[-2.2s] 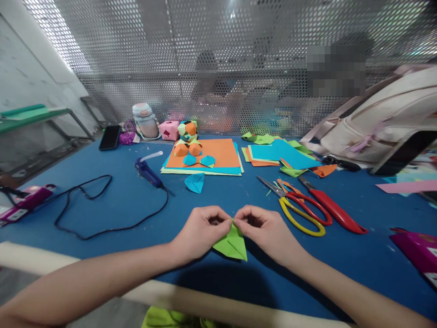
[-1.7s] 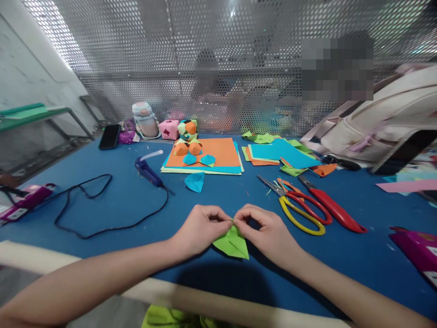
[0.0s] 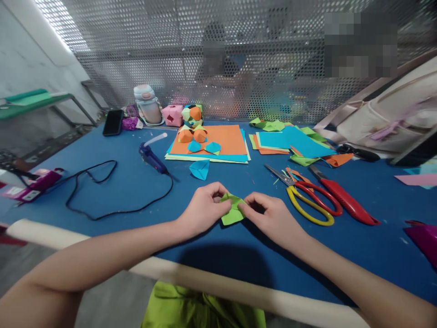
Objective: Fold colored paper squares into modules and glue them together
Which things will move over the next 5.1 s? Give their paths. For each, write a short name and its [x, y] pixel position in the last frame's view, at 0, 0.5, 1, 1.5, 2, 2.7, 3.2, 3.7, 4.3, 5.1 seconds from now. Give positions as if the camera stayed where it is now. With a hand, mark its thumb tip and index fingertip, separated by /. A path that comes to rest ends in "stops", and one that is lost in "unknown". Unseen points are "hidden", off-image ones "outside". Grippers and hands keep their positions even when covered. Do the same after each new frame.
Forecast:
green folded paper module: [232, 210] [222, 207] [185, 167] [183, 163] [197, 171] [200, 184] [199, 178] [202, 191] [199, 183] [205, 183]
blue folded paper module: [200, 169] [200, 169] [200, 169] [200, 173] [204, 176] [207, 183] [205, 184] [206, 184] [205, 189] [205, 185]
left hand: [233, 203]/[229, 204] [224, 199]/[216, 199] [185, 165]/[178, 163] [183, 162]/[177, 159] [198, 168]/[202, 163] [203, 175]/[207, 175] [202, 170]/[204, 175] [204, 173]/[207, 176] [206, 186]/[203, 181] [205, 189]/[205, 182]
right hand: [240, 204]/[244, 212] [240, 196]/[239, 203] [211, 169]/[213, 168] [206, 167]/[210, 170] [212, 168]/[215, 170] [213, 175]/[214, 179] [216, 177]/[215, 181] [217, 175]/[213, 175] [215, 181]/[209, 174] [215, 184]/[215, 188]

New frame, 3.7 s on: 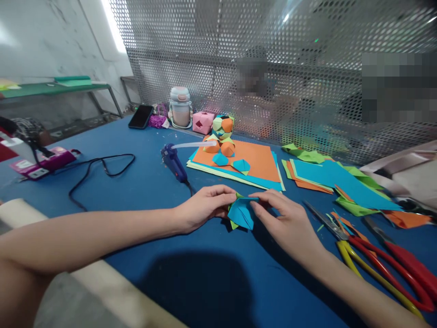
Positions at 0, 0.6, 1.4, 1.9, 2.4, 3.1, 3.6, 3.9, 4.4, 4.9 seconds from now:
green folded paper module: [232, 219] [228, 207] [236, 208] [235, 211] [240, 205] [232, 199] [232, 201] [233, 200] [229, 198] [227, 196]
blue folded paper module: [242, 213] [238, 218] [240, 213] [233, 226] [232, 219] [234, 220] [236, 222] [236, 222] [236, 218] [235, 214]
left hand: [241, 197]/[240, 200] [238, 212]/[234, 205] [234, 216]/[236, 208] [233, 216]/[231, 213] [232, 210]/[234, 216] [234, 211]/[229, 216] [235, 213]/[227, 215] [237, 214]/[234, 215] [233, 208]/[229, 211] [232, 206]/[227, 210]
right hand: [254, 202]/[247, 200] [250, 210]/[244, 198] [249, 213]/[249, 219] [244, 214]/[244, 221] [239, 216]/[247, 221] [240, 214]/[240, 215] [240, 213]/[239, 219] [242, 212]/[241, 221] [246, 202]/[245, 209] [242, 209]/[249, 221]

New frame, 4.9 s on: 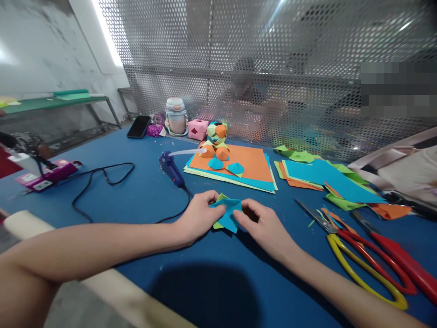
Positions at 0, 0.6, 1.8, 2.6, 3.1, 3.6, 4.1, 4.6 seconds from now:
green folded paper module: [222, 198] [232, 195] [231, 197] [168, 173] [169, 165] [175, 177] stops
blue folded paper module: [229, 213] [232, 211] [230, 215] [165, 188] [168, 175] [169, 187] stops
blue hot glue gun: [171, 168] [171, 168] [171, 168] [192, 175] [210, 181] [188, 189] stops
left hand: [227, 207]/[223, 211] [234, 210]/[231, 203] [228, 207]/[229, 207] [164, 180]/[168, 179] [169, 169]/[169, 171] [172, 182]/[173, 183] stops
right hand: [236, 209]/[244, 220] [238, 209]/[248, 222] [251, 195]/[241, 204] unknown

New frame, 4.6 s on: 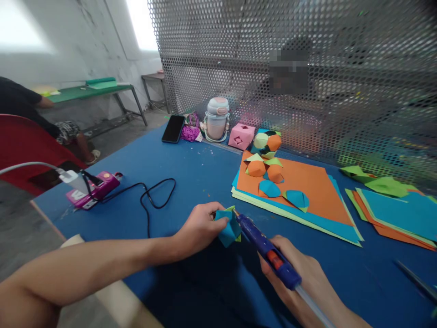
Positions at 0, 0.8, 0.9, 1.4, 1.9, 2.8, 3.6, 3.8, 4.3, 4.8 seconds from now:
green folded paper module: [234, 215] [229, 208] [228, 207] [240, 231] [264, 258] [274, 310] [279, 318] [278, 322] [239, 302] [242, 302]
blue folded paper module: [228, 228] [227, 224] [227, 223] [238, 252] [260, 287] [257, 291] [258, 296] [258, 302] [259, 309] [262, 304]
blue hot glue gun: [268, 251] [283, 242] [284, 233] [270, 224] [266, 225] stops
left hand: [228, 220]/[230, 223] [226, 217]/[226, 220] [226, 216]/[225, 217] [239, 242]/[235, 241] [261, 268]/[256, 273] [256, 265]/[255, 272] [259, 265]/[254, 273] [258, 269]/[252, 274] [252, 272]/[256, 281] [249, 272]/[248, 278]
right hand: [264, 258]/[263, 257] [265, 246]/[268, 252] [266, 238]/[265, 245] [274, 236]/[272, 228] [266, 265]/[268, 270] [270, 273]/[261, 272] [278, 280]/[262, 285] [278, 283]/[262, 289] [263, 274]/[259, 286] [264, 276]/[260, 284]

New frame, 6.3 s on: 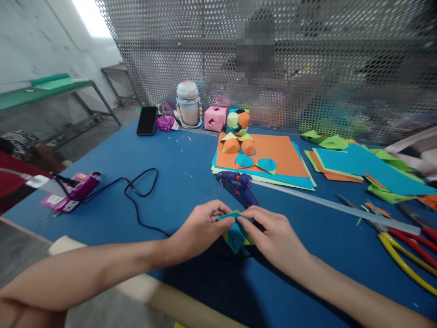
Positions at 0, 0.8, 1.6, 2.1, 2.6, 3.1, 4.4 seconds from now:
green folded paper module: [246, 240] [233, 223] [227, 216] [226, 214] [226, 214] stops
blue folded paper module: [235, 232] [225, 214] [219, 211] stops
blue hot glue gun: [237, 187] [236, 186] [255, 219] [246, 221] [248, 223] [246, 225] [248, 221]
left hand: [234, 218]/[232, 221] [224, 202]/[224, 206] [217, 200]/[216, 205] [215, 200]/[214, 206] stops
right hand: [240, 218]/[237, 227] [240, 201]/[244, 187] [249, 226]/[249, 227] [244, 230]/[244, 232] [245, 231]/[245, 232] [244, 232]/[245, 234] [245, 229]/[248, 237]

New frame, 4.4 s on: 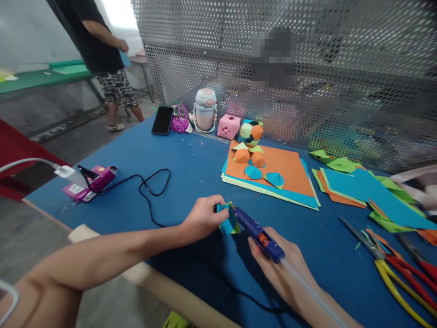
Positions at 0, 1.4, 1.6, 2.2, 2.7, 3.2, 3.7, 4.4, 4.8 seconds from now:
green folded paper module: [236, 226] [238, 222] [241, 229] [254, 266] [258, 269] [262, 275] [262, 279] [262, 281] [259, 281]
blue folded paper module: [227, 220] [231, 214] [232, 218] [246, 251] [247, 256] [249, 260] [248, 264] [247, 266] [246, 269]
blue hot glue gun: [259, 234] [271, 212] [258, 205] [258, 208] stops
left hand: [225, 210]/[222, 215] [226, 205]/[222, 209] [229, 207]/[225, 212] [244, 236]/[240, 243] [246, 240]/[244, 247] [247, 237]/[246, 243] [247, 238]/[247, 246] [250, 238]/[244, 246] [242, 245]/[244, 249]
right hand: [254, 241]/[256, 248] [259, 217]/[257, 224] [253, 208]/[252, 204] [266, 258]/[265, 248] [255, 242]/[255, 245] [256, 244]/[253, 247] [262, 248]/[251, 248] [263, 252]/[249, 253] [259, 250]/[249, 248]

